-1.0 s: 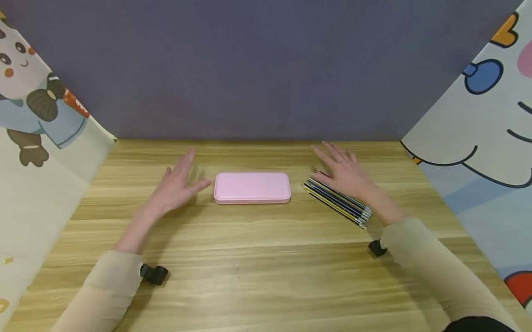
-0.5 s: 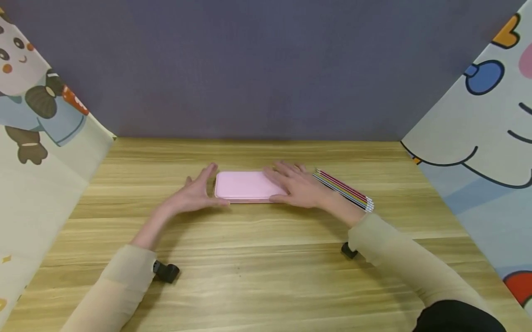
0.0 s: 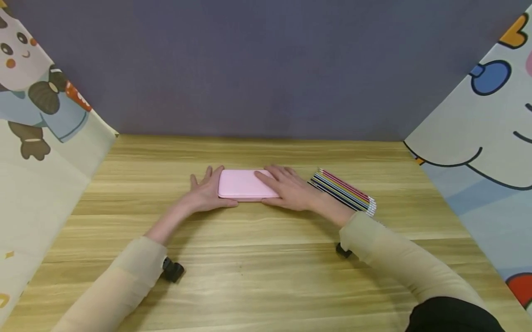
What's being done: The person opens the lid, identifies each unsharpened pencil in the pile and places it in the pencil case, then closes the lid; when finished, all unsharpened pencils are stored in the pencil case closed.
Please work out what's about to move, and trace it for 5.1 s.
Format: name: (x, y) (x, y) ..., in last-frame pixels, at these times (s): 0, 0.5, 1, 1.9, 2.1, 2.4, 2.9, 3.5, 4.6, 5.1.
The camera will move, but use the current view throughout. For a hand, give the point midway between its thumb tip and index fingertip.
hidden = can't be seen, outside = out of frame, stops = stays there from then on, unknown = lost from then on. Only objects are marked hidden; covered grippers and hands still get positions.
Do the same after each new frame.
pink pencil case: (256, 184) (257, 184) (257, 185) (255, 184) (254, 183) (255, 177) (256, 171) stops
right hand: (260, 187) (260, 187) (260, 186) (262, 181) (264, 173) (269, 159) (278, 139) (314, 150) (346, 184) (347, 186)

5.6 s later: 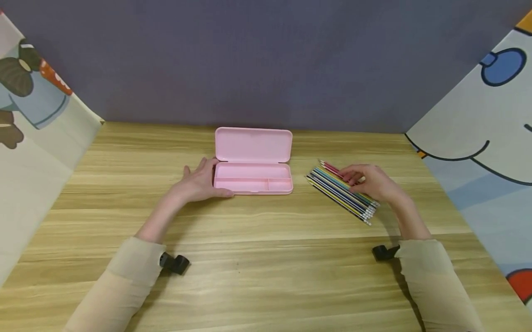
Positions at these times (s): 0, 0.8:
yellow unsharpened pencil: (347, 183) (334, 151)
right hand: (347, 182) (337, 152)

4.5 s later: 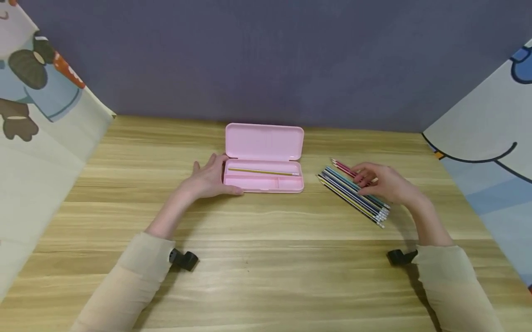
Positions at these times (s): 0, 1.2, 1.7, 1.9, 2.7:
teal unsharpened pencil: (357, 187) (361, 182) (351, 152) (340, 139) (269, 151)
right hand: (358, 182) (360, 181) (353, 151) (342, 139) (275, 155)

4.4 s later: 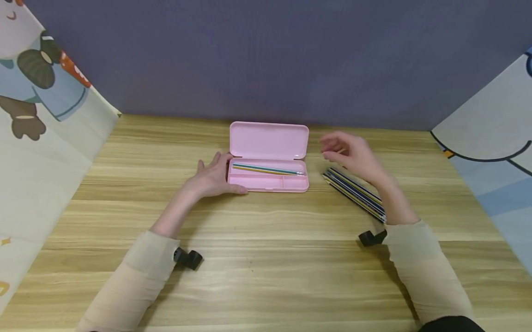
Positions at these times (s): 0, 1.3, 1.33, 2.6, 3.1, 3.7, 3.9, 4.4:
dark blue unsharpened pencil: (363, 189) (363, 189) (363, 189) (343, 162) (298, 144) (276, 151) (273, 155) (268, 162)
right hand: (324, 148) (361, 183) (361, 184) (344, 161) (301, 146) (279, 151) (275, 155) (273, 162)

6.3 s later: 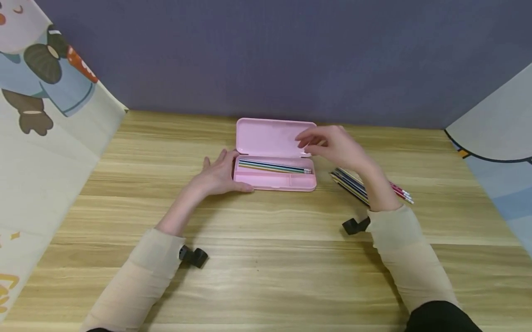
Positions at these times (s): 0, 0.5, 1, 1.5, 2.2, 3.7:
light yellow unsharpened pencil: (370, 192) (370, 192) (370, 192) (370, 192) (371, 191) (351, 172)
right hand: (303, 144) (346, 156) (363, 172) (367, 186) (370, 189) (350, 171)

